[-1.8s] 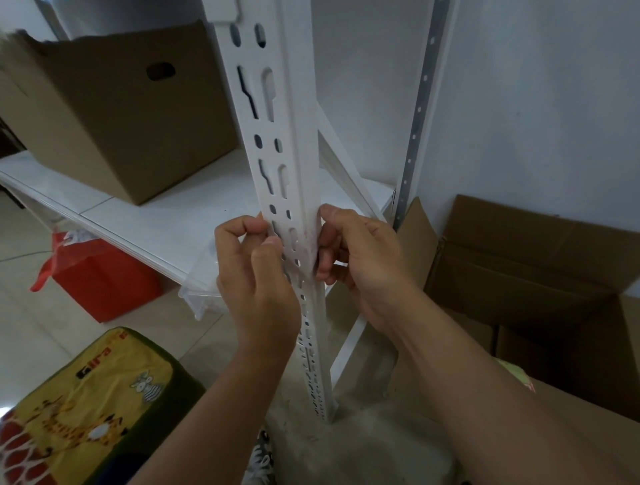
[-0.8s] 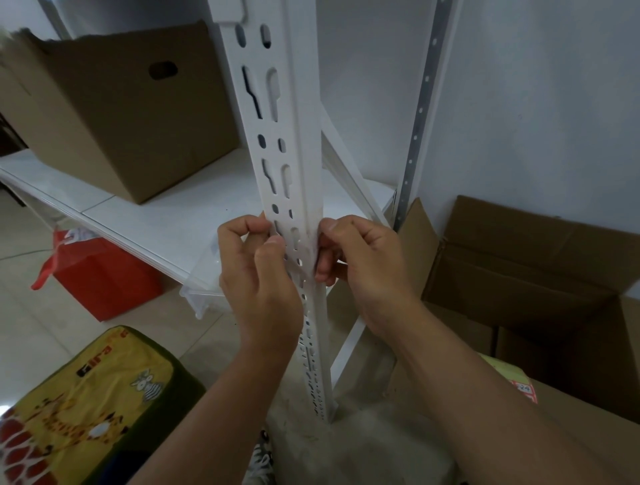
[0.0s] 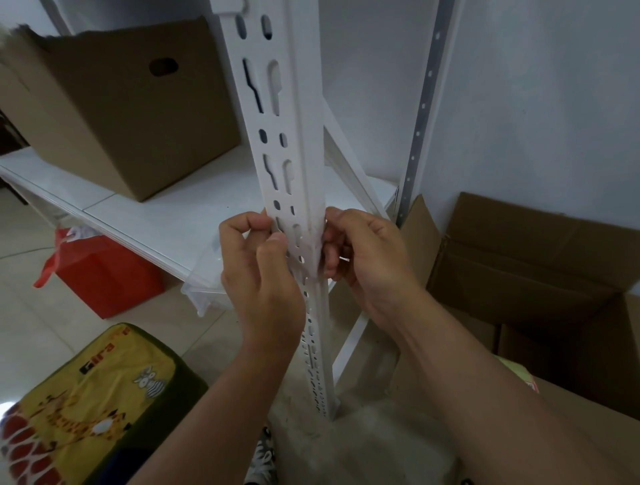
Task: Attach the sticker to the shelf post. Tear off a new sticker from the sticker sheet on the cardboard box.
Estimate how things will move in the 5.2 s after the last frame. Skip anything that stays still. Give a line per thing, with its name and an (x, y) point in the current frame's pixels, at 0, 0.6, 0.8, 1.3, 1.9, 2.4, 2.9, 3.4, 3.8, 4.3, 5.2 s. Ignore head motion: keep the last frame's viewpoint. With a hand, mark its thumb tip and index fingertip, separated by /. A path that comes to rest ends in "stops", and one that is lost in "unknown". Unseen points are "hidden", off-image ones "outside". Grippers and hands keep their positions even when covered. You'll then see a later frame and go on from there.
left hand: (275, 237)/(276, 228) (274, 238)/(276, 227) (275, 237)/(277, 228) (273, 237)/(275, 226) (352, 256)/(342, 233) (378, 257)/(383, 248) (379, 257)/(393, 269) (310, 249)/(311, 290) (238, 223)/(240, 257) (251, 264)/(255, 263) (373, 383)/(361, 388)
right hand: (326, 212)/(324, 244) (325, 225)/(326, 237) (324, 225)/(321, 232) (327, 230)/(318, 239) (356, 249)/(344, 272) (388, 253)/(377, 274) (406, 254)/(397, 284) (394, 257)/(381, 292) (345, 276)/(350, 301) (342, 293)/(340, 306) (443, 278)/(423, 287)

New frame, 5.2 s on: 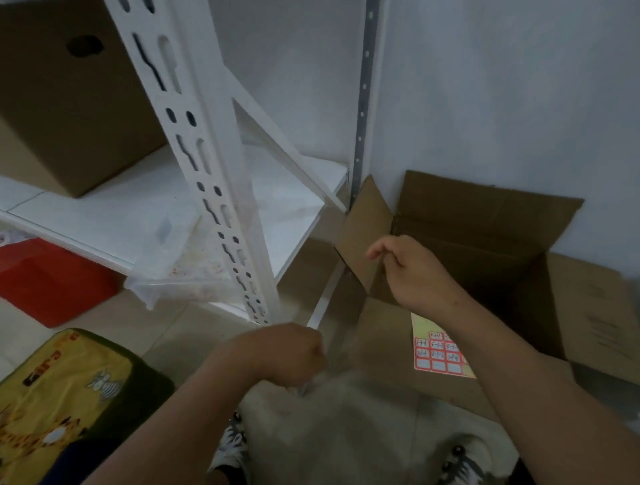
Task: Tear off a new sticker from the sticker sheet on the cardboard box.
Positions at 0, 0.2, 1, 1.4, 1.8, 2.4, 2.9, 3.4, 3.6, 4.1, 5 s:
yellow sheet of red-bordered stickers: (440, 349) (440, 349) (440, 349) (440, 349) (469, 307) (461, 260) (442, 249) (415, 261) (414, 261) (430, 269) (441, 266)
red-bordered sticker marked 5-2-2: (436, 335) (436, 335) (436, 335) (436, 335) (443, 306) (420, 258) (412, 248) (410, 255) hidden hidden hidden
left hand: (324, 352)/(315, 359) (380, 340)/(368, 334) (463, 333)/(425, 299) (445, 329)/(433, 304) (441, 287)/(444, 261) (410, 243)/(385, 220) (406, 261)/(411, 254) (410, 265)/(409, 258) (410, 271)/(415, 271) (421, 270)/(421, 268) (427, 264)/(424, 272)
right hand: (382, 250)/(365, 259) (413, 251)/(394, 260) (466, 275)/(468, 268) (478, 270)/(483, 263) (491, 265)/(499, 248) (440, 274)/(457, 218) (441, 252)/(450, 206) (424, 267)/(416, 255) (424, 274)/(416, 266) (429, 268)/(418, 259) (436, 264)/(431, 265)

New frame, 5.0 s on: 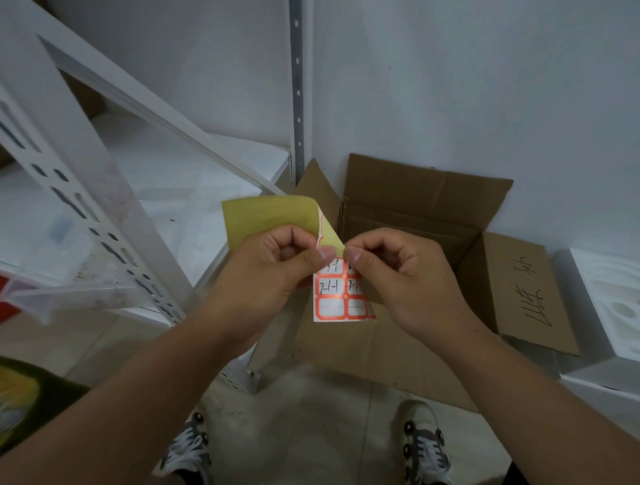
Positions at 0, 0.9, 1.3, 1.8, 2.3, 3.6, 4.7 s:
yellow sheet of red-bordered stickers: (328, 256) (330, 256) (332, 239) (332, 244) (331, 241) (367, 287) (351, 329)
red-bordered sticker marked 5-2-2: hidden (352, 242) (358, 242) (352, 238) (349, 237) (421, 222) (422, 226)
left hand: (334, 252)/(331, 262) (320, 246)/(329, 247) (309, 239)/(322, 240) (302, 235)/(314, 230) (301, 231)/(314, 226) (354, 270)/(340, 260) (362, 277)/(361, 271)
right hand: (350, 251)/(343, 252) (350, 240)/(350, 245) (356, 237)/(358, 233) (355, 241)/(354, 235) (353, 244)/(355, 233) (430, 207)/(425, 229) (421, 217)/(416, 228)

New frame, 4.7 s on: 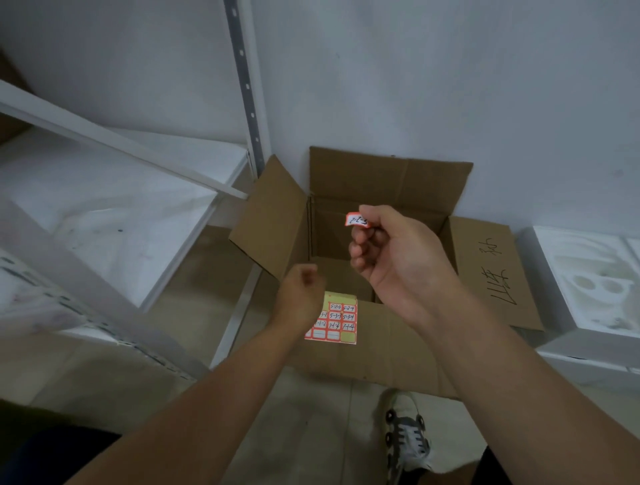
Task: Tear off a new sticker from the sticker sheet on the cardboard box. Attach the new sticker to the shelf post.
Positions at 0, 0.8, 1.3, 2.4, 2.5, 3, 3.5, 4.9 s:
red-bordered sticker marked 5-2-2: (357, 220) (223, 216) (195, 250) (97, 224) (95, 225) (112, 208) (49, 224) outside
left hand: (320, 274)/(320, 267) (213, 209)/(219, 208) (188, 250)/(202, 230) (88, 229)/(88, 242) (83, 229)/(87, 243) outside (3, 241)/outside outside
right hand: (358, 210)/(352, 222) (261, 226)/(238, 231) (199, 243)/(199, 249) (134, 226)/(115, 231) (131, 228)/(116, 235) (133, 217)/(112, 225) (70, 225)/(56, 231) (34, 218)/(14, 226)

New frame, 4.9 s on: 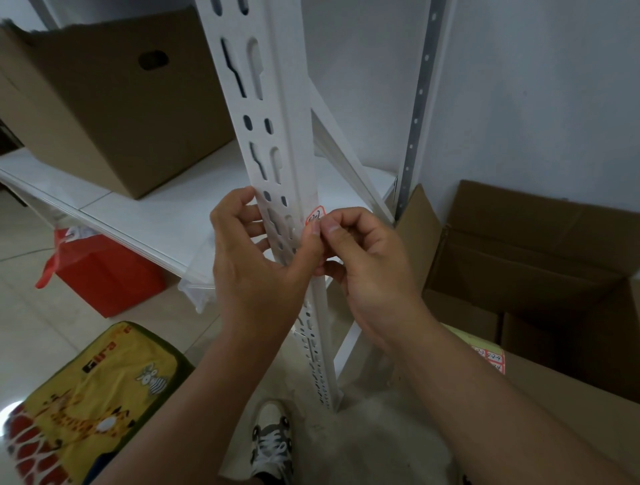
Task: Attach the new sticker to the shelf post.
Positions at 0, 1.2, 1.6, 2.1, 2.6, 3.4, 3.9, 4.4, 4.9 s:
left hand: (316, 222)/(257, 190) (333, 207)/(259, 172) (326, 203)/(268, 181) (332, 211)/(268, 169) (329, 209)/(272, 167) (327, 201)/(262, 179) (327, 199)/(261, 175) (328, 201)/(267, 175) (330, 204)/(265, 174)
right hand: (323, 224)/(314, 229) (341, 244)/(329, 246) (348, 246)/(337, 248) (350, 249)/(339, 251) (345, 252)/(333, 257) (349, 256)/(337, 263) (354, 261)/(342, 268) (364, 262)/(353, 269) (354, 272)/(344, 276)

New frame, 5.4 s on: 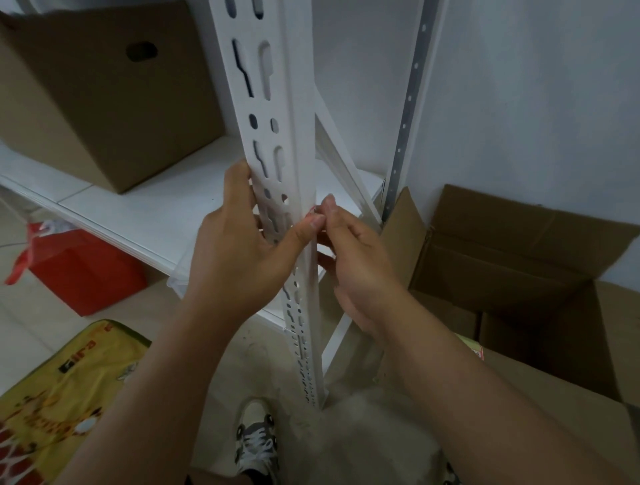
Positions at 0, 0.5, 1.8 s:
left hand: (329, 213)/(273, 167) (325, 222)/(273, 158) (320, 208)/(260, 156)
right hand: (321, 201)/(294, 219) (318, 202)/(296, 227) (385, 223)/(349, 264)

